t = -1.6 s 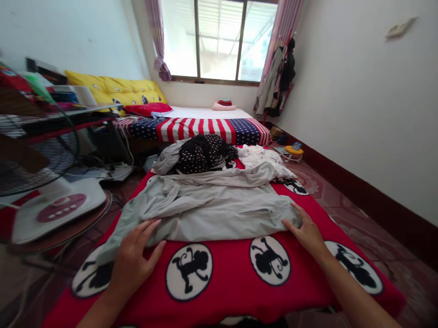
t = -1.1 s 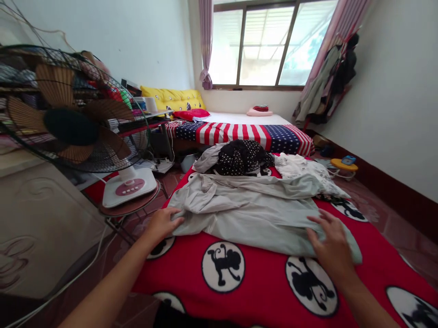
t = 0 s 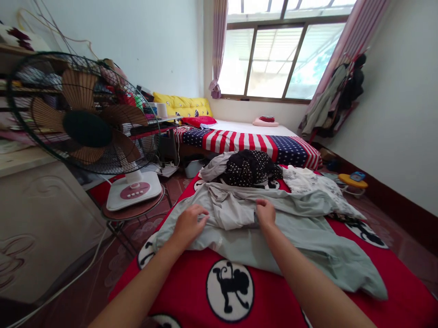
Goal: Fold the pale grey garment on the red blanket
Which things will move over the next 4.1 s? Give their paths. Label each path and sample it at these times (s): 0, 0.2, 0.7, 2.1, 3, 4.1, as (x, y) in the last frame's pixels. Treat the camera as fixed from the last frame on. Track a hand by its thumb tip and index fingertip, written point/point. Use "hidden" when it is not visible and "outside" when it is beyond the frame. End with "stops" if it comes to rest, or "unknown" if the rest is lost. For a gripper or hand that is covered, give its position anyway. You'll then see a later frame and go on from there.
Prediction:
pale grey garment: (260, 225) (263, 223) (264, 222) (257, 228) (260, 228) (261, 266)
left hand: (206, 215)/(207, 215) (218, 225)/(219, 227) (224, 238)/(224, 240) (204, 206)/(206, 204) (201, 228)/(204, 220) (237, 256)/(239, 247)
right hand: (258, 206)/(254, 201) (242, 191)/(237, 185) (221, 190)/(220, 190) (349, 218)/(350, 216) unknown

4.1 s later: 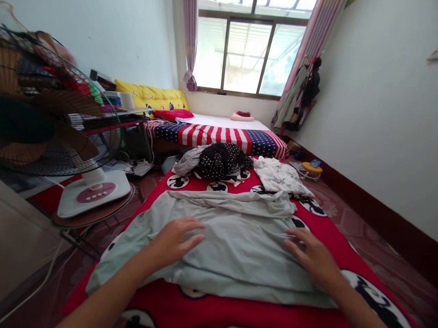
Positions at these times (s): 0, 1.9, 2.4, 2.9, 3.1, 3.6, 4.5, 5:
pale grey garment: (227, 246) (221, 248) (227, 254) (225, 252) (227, 252) (223, 254) (217, 253) (226, 226)
left hand: (203, 240)/(207, 232) (180, 203)/(189, 196) (153, 229)/(172, 224) (155, 240)/(171, 233) (153, 231)/(163, 228) (145, 225)/(155, 225) (168, 224)/(164, 227) (174, 196)/(178, 186)
right hand: (287, 243)/(285, 237) (270, 205)/(262, 196) (299, 223)/(295, 223) (266, 270)/(269, 272) (281, 237)/(284, 238) (284, 218)/(283, 217) (291, 231)/(293, 222) (302, 214)/(304, 202)

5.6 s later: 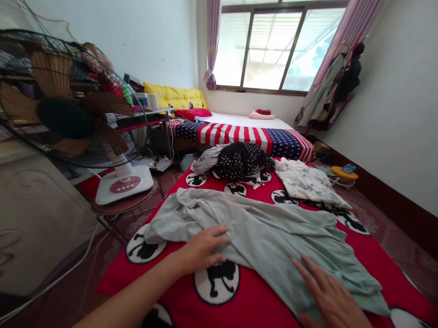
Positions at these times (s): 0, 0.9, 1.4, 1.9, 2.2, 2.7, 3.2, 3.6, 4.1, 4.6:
pale grey garment: (259, 235) (262, 239) (247, 233) (245, 232) (245, 233) (252, 236) (247, 231) (252, 236) (253, 234) (246, 233)
left hand: (223, 260)/(232, 240) (207, 216)/(221, 209) (208, 215)/(211, 215) (205, 209)/(206, 206) (201, 215)/(202, 212) (195, 215)/(196, 215) (201, 188)/(195, 192) (200, 185)/(195, 188) (192, 200)/(189, 194) (204, 218)/(209, 214)

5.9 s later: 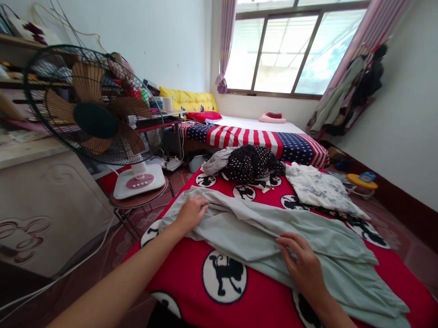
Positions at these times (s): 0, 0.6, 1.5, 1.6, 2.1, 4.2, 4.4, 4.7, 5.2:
pale grey garment: (264, 235) (264, 235) (261, 239) (261, 242) (262, 237) (217, 225) (215, 216) (215, 220) (243, 222)
left hand: (206, 207)/(211, 205) (199, 191)/(196, 190) (205, 186)/(206, 186) (216, 193)/(217, 190) (227, 211)/(225, 217) (197, 184)/(205, 183) (188, 187)/(190, 184) (194, 207)/(185, 188) (215, 217)/(202, 202)
right hand: (281, 244)/(277, 241) (266, 212)/(268, 200) (270, 212)/(272, 206) (258, 221)/(261, 211) (249, 233)/(247, 234) (223, 190)/(227, 186) (193, 200)/(199, 192) (244, 211)/(253, 205) (274, 208)/(281, 198)

